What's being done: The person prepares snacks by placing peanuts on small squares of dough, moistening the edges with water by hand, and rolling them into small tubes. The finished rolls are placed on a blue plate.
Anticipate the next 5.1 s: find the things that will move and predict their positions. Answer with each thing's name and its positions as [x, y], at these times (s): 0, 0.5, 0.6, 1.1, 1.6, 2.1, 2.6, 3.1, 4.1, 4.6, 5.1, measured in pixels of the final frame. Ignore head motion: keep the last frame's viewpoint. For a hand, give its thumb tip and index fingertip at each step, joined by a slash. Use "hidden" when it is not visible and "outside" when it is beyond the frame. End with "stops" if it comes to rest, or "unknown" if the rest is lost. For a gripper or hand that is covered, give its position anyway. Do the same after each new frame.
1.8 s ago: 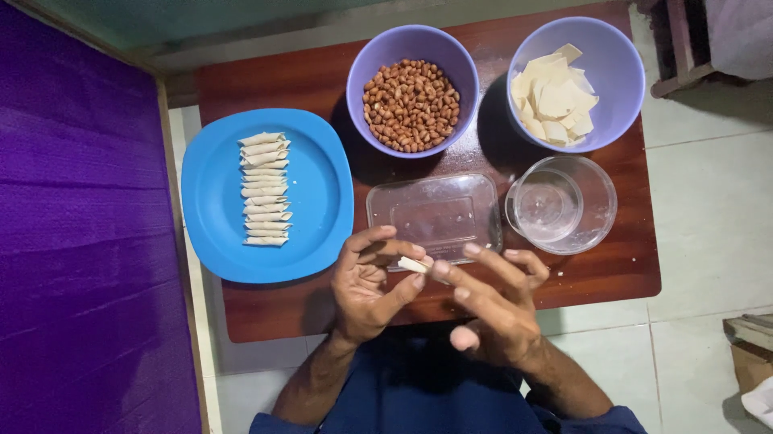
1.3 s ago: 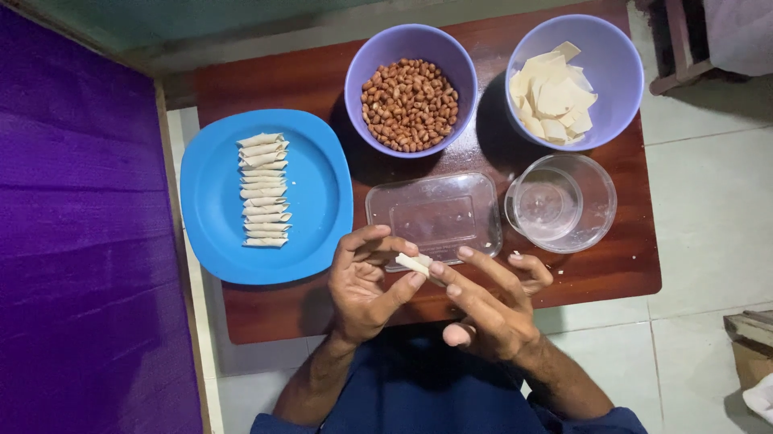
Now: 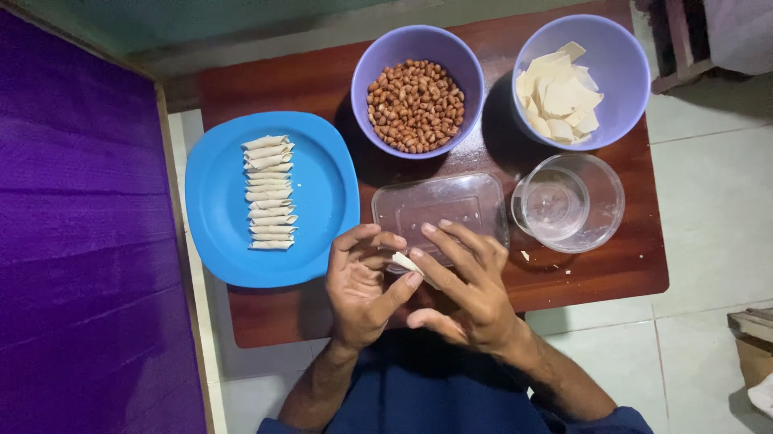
small rolled dough tube: [408, 263] [403, 267] [403, 269] [424, 286] [432, 290] [431, 287] [427, 293] [432, 290] [338, 276] [281, 220] [267, 172]
left hand: [418, 278]/[374, 228] [417, 280]/[387, 234] [416, 282]/[392, 238] [429, 297]/[420, 280] [432, 305]/[425, 283] [430, 294]/[422, 283] [429, 297]/[421, 286] [431, 297]/[420, 278] [335, 285]/[327, 274] [267, 234]/[259, 222] [241, 176]/[244, 165]
right hand: [405, 326]/[413, 254] [419, 274]/[410, 273] [418, 276]/[409, 276] [424, 292]/[424, 282] [433, 298]/[435, 284] [433, 294]/[441, 256] [432, 300]/[428, 291] [435, 303]/[448, 266] [349, 283]/[346, 272] [302, 225]/[295, 215] [289, 178]/[274, 172]

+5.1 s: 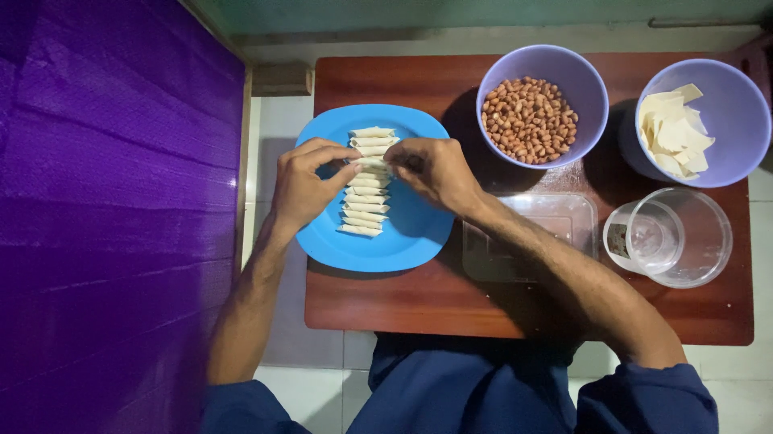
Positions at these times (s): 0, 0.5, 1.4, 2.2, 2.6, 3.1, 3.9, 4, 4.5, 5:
left hand: [354, 158]/[361, 149] [356, 157]/[359, 152] [349, 150]/[348, 145] [558, 152]/[568, 126] [570, 152]/[592, 102] [529, 140]/[553, 106] [720, 137]/[751, 98] [727, 133]/[748, 104] [713, 126]/[720, 117] [637, 157]/[656, 146]
right hand: [394, 169]/[383, 161] [398, 164]/[390, 160] [431, 181]/[422, 174] [743, 204]/[744, 178] [703, 163]/[707, 121] [692, 147]/[686, 124] [756, 117]/[747, 79] [755, 121]/[744, 85] [753, 121]/[742, 89] [734, 130]/[727, 116]

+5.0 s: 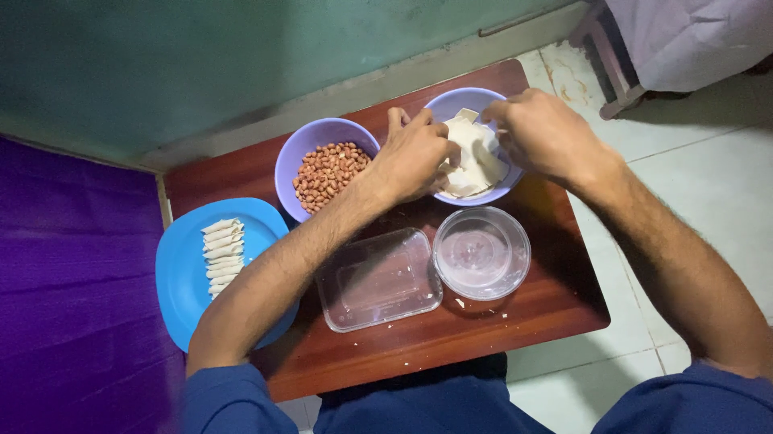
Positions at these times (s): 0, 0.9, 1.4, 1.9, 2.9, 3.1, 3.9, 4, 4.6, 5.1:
thin translucent dough sheet: hidden hidden hidden hidden hidden hidden [462, 135] [459, 139] [444, 145] [444, 136]
left hand: [443, 179]/[451, 167] [443, 160]/[433, 147] [439, 161]/[433, 151] [425, 164]/[418, 154] [426, 170]/[419, 160] [426, 170]/[419, 161] [466, 156]/[459, 112] [461, 143]/[458, 140] [431, 142]/[437, 142] [443, 127]/[445, 115]
right hand: [506, 136]/[497, 125] [489, 137]/[475, 111] [494, 130]/[494, 123] [488, 127]/[482, 127] [485, 131]/[482, 135] [483, 132]/[481, 135] [488, 134]/[492, 132] [483, 136]/[486, 134] [453, 130]/[449, 133] [453, 127]/[449, 128]

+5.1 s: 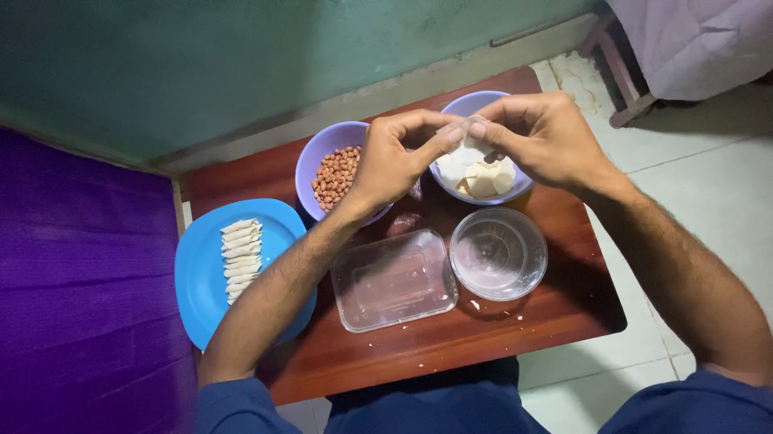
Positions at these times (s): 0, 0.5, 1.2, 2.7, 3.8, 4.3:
thin translucent dough sheet: [464, 137] [437, 123] [454, 123] [448, 137] [451, 152] [449, 140]
cream dough piece: hidden hidden [476, 125] [472, 136] [478, 153] [489, 146]
left hand: [464, 128]/[465, 117] [423, 119]/[420, 117] [435, 114]/[442, 104] [446, 166]/[460, 152] [441, 152]/[447, 140] [431, 141]/[439, 126]
right hand: [472, 129]/[467, 131] [476, 181]/[470, 154] [481, 130]/[482, 139] [481, 131]/[475, 134] [466, 149]/[473, 128] [476, 141]/[484, 122]

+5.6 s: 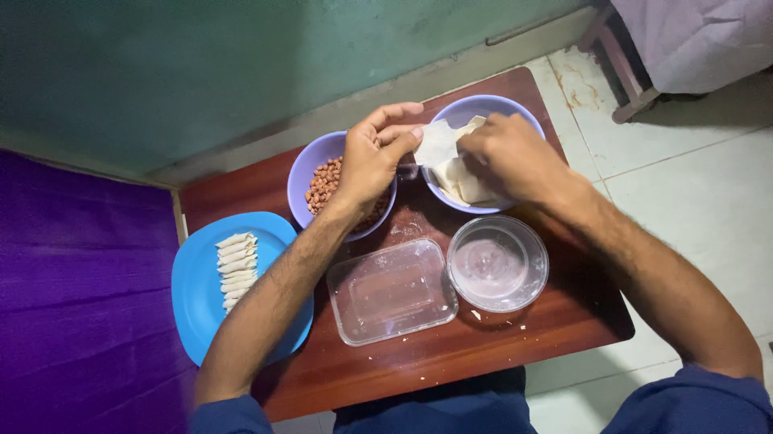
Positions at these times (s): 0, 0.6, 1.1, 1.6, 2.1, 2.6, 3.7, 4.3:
thin translucent dough sheet: [435, 142] [434, 147] [433, 142] [472, 145] [438, 123] [442, 127] [499, 136] [510, 125]
left hand: [420, 133]/[417, 105] [423, 137]/[424, 111] [419, 133]/[421, 108] [460, 183]/[468, 126] [442, 133]/[438, 120] [444, 140]/[443, 126] [445, 161]/[449, 151] [439, 158]/[437, 149]
right hand: [468, 169]/[470, 160] [465, 170]/[463, 156] [457, 169]/[463, 164] [488, 159]/[478, 155] [485, 170]/[477, 159] [471, 200]/[473, 177] [510, 131]/[513, 115] [465, 170]/[467, 160]

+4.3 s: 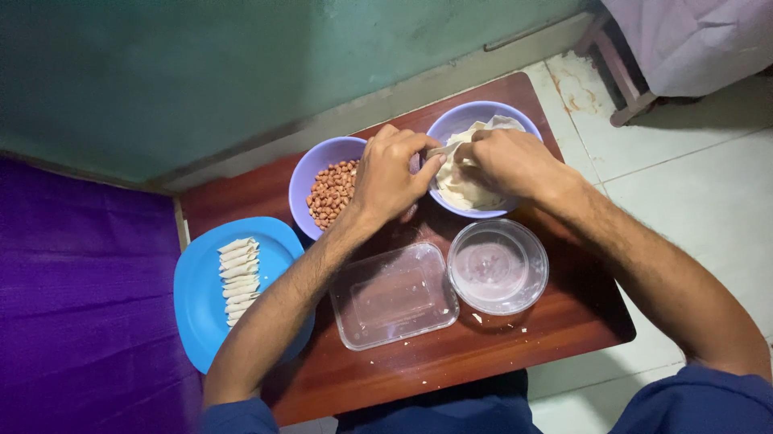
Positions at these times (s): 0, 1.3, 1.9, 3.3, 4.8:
small dough square: hidden hidden [470, 157] [368, 357] [377, 335]
left hand: [439, 162]/[437, 154] [442, 171]/[446, 156] [460, 192]/[454, 143] [359, 349]/[359, 332] [378, 354]/[376, 349]
right hand: [465, 173]/[466, 164] [465, 194]/[458, 177] [473, 172]/[465, 149] [377, 375]/[368, 358] [382, 331]/[383, 321]

